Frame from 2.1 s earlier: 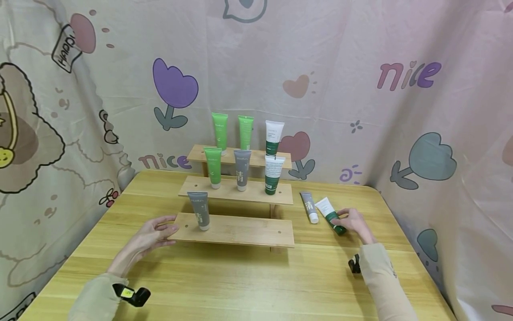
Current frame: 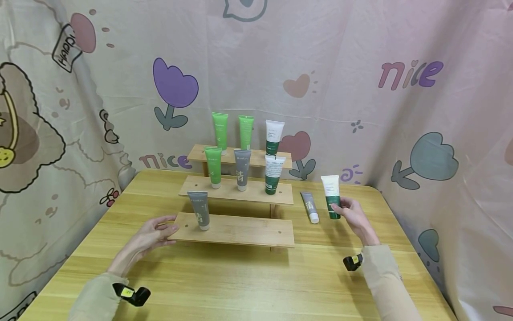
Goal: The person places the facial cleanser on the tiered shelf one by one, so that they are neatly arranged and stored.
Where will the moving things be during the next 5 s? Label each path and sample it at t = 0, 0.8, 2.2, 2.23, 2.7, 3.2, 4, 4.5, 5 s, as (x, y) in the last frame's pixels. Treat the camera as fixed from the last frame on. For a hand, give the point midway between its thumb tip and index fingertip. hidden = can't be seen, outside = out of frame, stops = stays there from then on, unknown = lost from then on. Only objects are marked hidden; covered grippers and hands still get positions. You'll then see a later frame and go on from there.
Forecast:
white and dark green cleanser tube: (333, 197) (326, 191) (299, 196) (298, 196) (284, 201) (267, 207) (248, 210) (242, 211) (239, 212)
right hand: (329, 204) (321, 199) (293, 204) (292, 204) (278, 209) (261, 215) (242, 216) (237, 216) (234, 217)

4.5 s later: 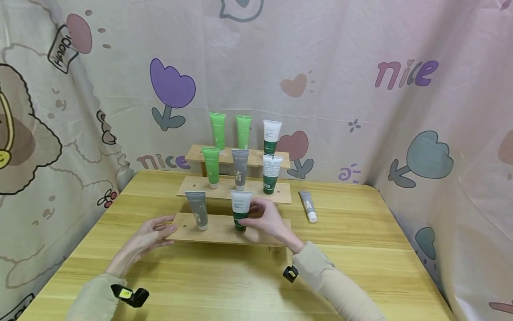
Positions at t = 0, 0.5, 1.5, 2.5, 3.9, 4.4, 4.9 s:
right hand: (235, 216) (232, 217) (229, 218) (230, 218) (299, 200) (310, 207) (310, 208)

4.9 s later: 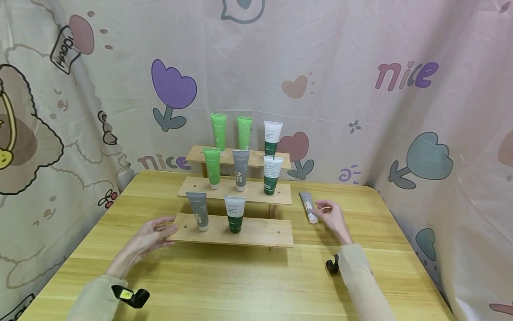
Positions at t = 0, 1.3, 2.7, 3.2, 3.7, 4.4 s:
gray cleanser tube: (308, 207) (309, 209) (311, 212) (313, 210) (314, 206) (314, 196)
right hand: (310, 209) (310, 213) (313, 218) (315, 219) (314, 215) (312, 206)

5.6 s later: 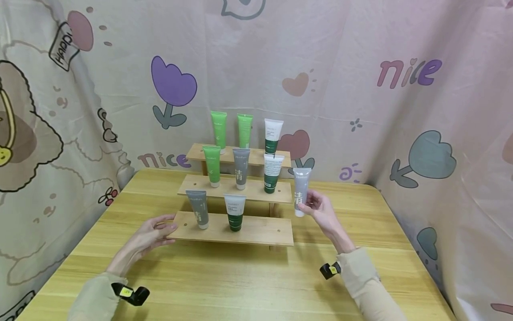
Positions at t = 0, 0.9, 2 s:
gray cleanser tube: (301, 191) (284, 199) (268, 212)
right hand: (295, 200) (278, 211) (262, 221)

